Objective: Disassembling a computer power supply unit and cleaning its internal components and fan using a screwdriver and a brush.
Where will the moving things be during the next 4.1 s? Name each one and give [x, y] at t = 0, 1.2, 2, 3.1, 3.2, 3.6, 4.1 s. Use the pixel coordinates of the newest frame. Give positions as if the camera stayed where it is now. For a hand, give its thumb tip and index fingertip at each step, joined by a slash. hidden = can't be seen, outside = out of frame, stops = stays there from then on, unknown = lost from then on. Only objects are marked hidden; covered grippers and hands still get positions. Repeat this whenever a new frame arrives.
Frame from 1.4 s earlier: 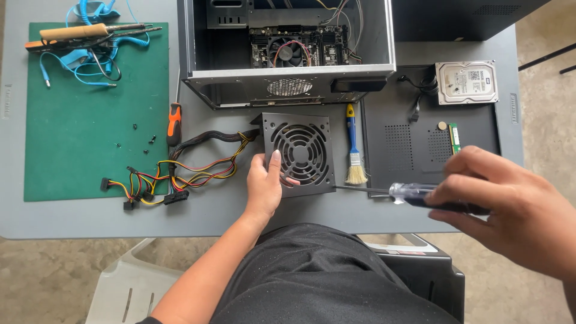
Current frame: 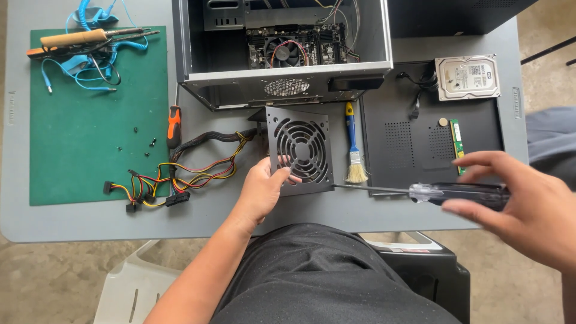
clear-handled screwdriver: [428, 192] [446, 181] [413, 172] [420, 153] [416, 149] [410, 140] [414, 143]
black power supply cover with fan grille: [301, 151] [295, 156] [297, 157] [293, 160] stops
left hand: [285, 170]/[292, 163] [265, 158]/[277, 168] [294, 189]/[285, 162] [216, 156]/[224, 154] [244, 157]/[251, 154] [267, 132]/[274, 141] [260, 145]/[239, 128]
right hand: [448, 205]/[461, 164] [478, 170]/[485, 168] [485, 159]/[477, 151] [491, 153]/[476, 159] [481, 143]/[481, 149] [468, 129]/[466, 137] [482, 136]/[482, 140]

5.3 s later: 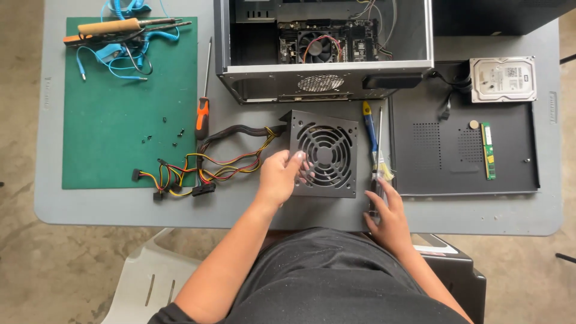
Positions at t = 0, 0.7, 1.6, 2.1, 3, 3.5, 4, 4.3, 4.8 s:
clear-handled screwdriver: [377, 176] [375, 167] [350, 182] stops
black power supply cover with fan grille: [324, 156] [217, 177] [100, 133] [114, 130] [110, 132] [92, 127] [186, 140] [219, 143] [241, 138]
paintbrush with blue and yellow handle: [373, 141] [373, 141] [373, 141] [373, 141] [373, 141] [373, 136] [370, 141] [375, 147] [444, 130]
power supply base with circuit board and cables: [321, 162] [321, 162] [321, 162] [314, 162] [291, 172] stops
left hand: [303, 154]/[308, 166] [205, 204]/[191, 202] [99, 146]/[101, 142] [128, 163]/[114, 133] [57, 149]/[23, 142] [60, 155]/[61, 141] [123, 154]/[132, 120] [163, 157]/[165, 93] [186, 163]/[188, 101]
right hand: [368, 213]/[367, 192] [372, 210]/[369, 198] [322, 129]/[322, 119] [318, 125]/[334, 118] [386, 132]/[390, 129] [374, 145]/[387, 158] [367, 155]/[386, 154] [361, 159]/[382, 160] [429, 136]/[416, 140]

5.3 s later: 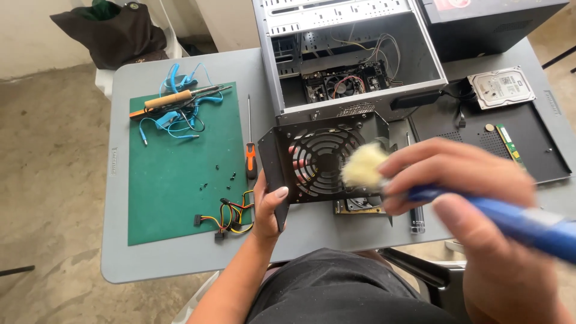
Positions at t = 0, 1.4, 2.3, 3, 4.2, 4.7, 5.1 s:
black power supply cover with fan grille: [327, 162] [303, 196] [261, 194] [228, 196] [255, 208] [256, 206] [246, 204]
paintbrush with blue and yellow handle: [477, 207] [282, 160] [244, 167] [209, 162] [211, 207] [210, 176] [215, 168]
left hand: [284, 189]/[290, 153] [255, 176]/[270, 169] [208, 190]/[205, 174] [217, 193]/[165, 171] [203, 200]/[195, 174] [200, 203]/[193, 177] [188, 208]/[181, 182]
right hand: [438, 203]/[388, 204] [281, 172]/[273, 165] [269, 173]/[263, 165] [232, 167]/[228, 163] [235, 211]/[227, 209] [242, 181]/[239, 181] [250, 161]/[247, 158]

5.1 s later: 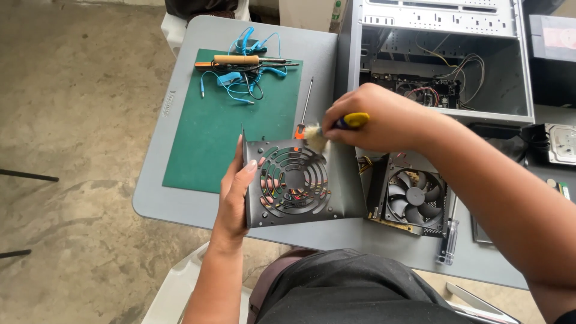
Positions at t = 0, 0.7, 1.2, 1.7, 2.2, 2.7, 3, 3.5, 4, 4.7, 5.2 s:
black power supply cover with fan grille: [295, 179] [219, 141] [209, 146] stops
paintbrush with blue and yellow handle: [335, 128] [440, 119] [557, 251] [524, 255] [450, 210] [468, 211] [434, 184] [417, 188] [436, 185] [483, 181] [468, 201]
black cooling fan: [415, 196] [415, 196] [415, 196] [415, 189] [410, 186] [405, 184] [400, 186] [400, 187] [409, 184] [407, 181] [403, 174]
power supply base with circuit board and cables: [409, 199] [409, 199] [409, 199] [409, 199] [413, 187] [421, 188] [431, 195] stops
left hand: [251, 164]/[244, 139] [179, 146]/[176, 141] [215, 172]/[179, 165] [406, 222]/[428, 168] [392, 216]/[412, 171] [391, 216]/[392, 176] [398, 216]/[385, 166] [395, 215]/[383, 164] [402, 215]/[384, 163] [394, 206]/[403, 192] [390, 196]/[383, 194]
right hand: [328, 137]/[325, 133] [440, 120]/[426, 99] [536, 238]/[538, 243] [515, 237]/[502, 247] [431, 208]/[439, 194] [459, 202]/[458, 220] [428, 171]/[418, 179] [406, 180]/[417, 197] [428, 179]/[433, 192] [468, 169]/[466, 183] [444, 198]/[449, 203]

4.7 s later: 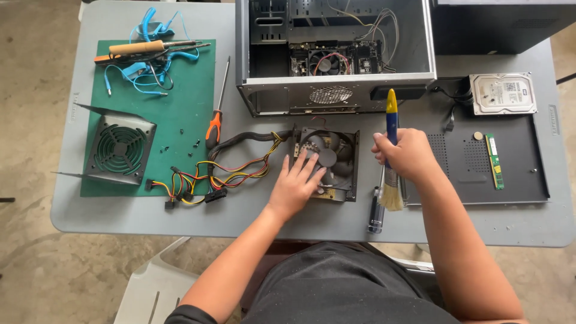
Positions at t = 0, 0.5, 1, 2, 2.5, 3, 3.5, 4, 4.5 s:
paintbrush with blue and yellow handle: [392, 148] [385, 171] [363, 184] [383, 149] [440, 148] [336, 159] [337, 179] [373, 165] [398, 155]
black cooling fan: [327, 157] [322, 151] [324, 142] [306, 143] [290, 127] [290, 140] [303, 140] [314, 146] [315, 152]
left hand: [320, 184]/[324, 169] [313, 175]/[306, 174] [319, 169]/[312, 169] [296, 169]/[282, 136] [261, 129]/[264, 111] [266, 128]/[265, 121] [286, 138]/[281, 128] [296, 143]/[290, 132] [298, 142]/[293, 125]
right hand: [377, 138]/[377, 153] [361, 171]/[369, 175] [350, 188]/[356, 184] [350, 131]/[349, 153] [383, 125]/[385, 133] [292, 144]/[313, 163] [298, 146]/[293, 164] [336, 122]/[317, 142] [361, 110]/[334, 134]

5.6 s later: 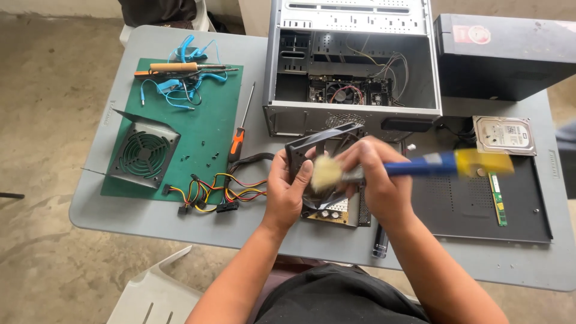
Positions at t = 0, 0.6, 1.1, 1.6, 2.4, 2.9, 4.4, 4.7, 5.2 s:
paintbrush with blue and yellow handle: [405, 167] [405, 168] [402, 166] [391, 172] [399, 163] [405, 166] [442, 153] [425, 168] [399, 175]
black cooling fan: [330, 171] [336, 182] [332, 170] [331, 165] [332, 163] [337, 163] [326, 159] [312, 157] [312, 158]
left hand: [311, 163]/[311, 151] [313, 159]/[314, 141] [320, 153]/[318, 141] [318, 156]/[310, 141] [320, 152]/[313, 137] [324, 155]/[315, 139] [329, 177]/[325, 156] [323, 181]/[329, 164] [325, 182]/[328, 162]
right hand: [364, 146]/[344, 172] [365, 140]/[346, 167] [353, 146]/[341, 175] [347, 145]/[338, 169] [354, 139]/[342, 165] [366, 135]/[351, 154] [390, 141]/[389, 150] [344, 167]/[358, 172] [328, 183]/[338, 186]

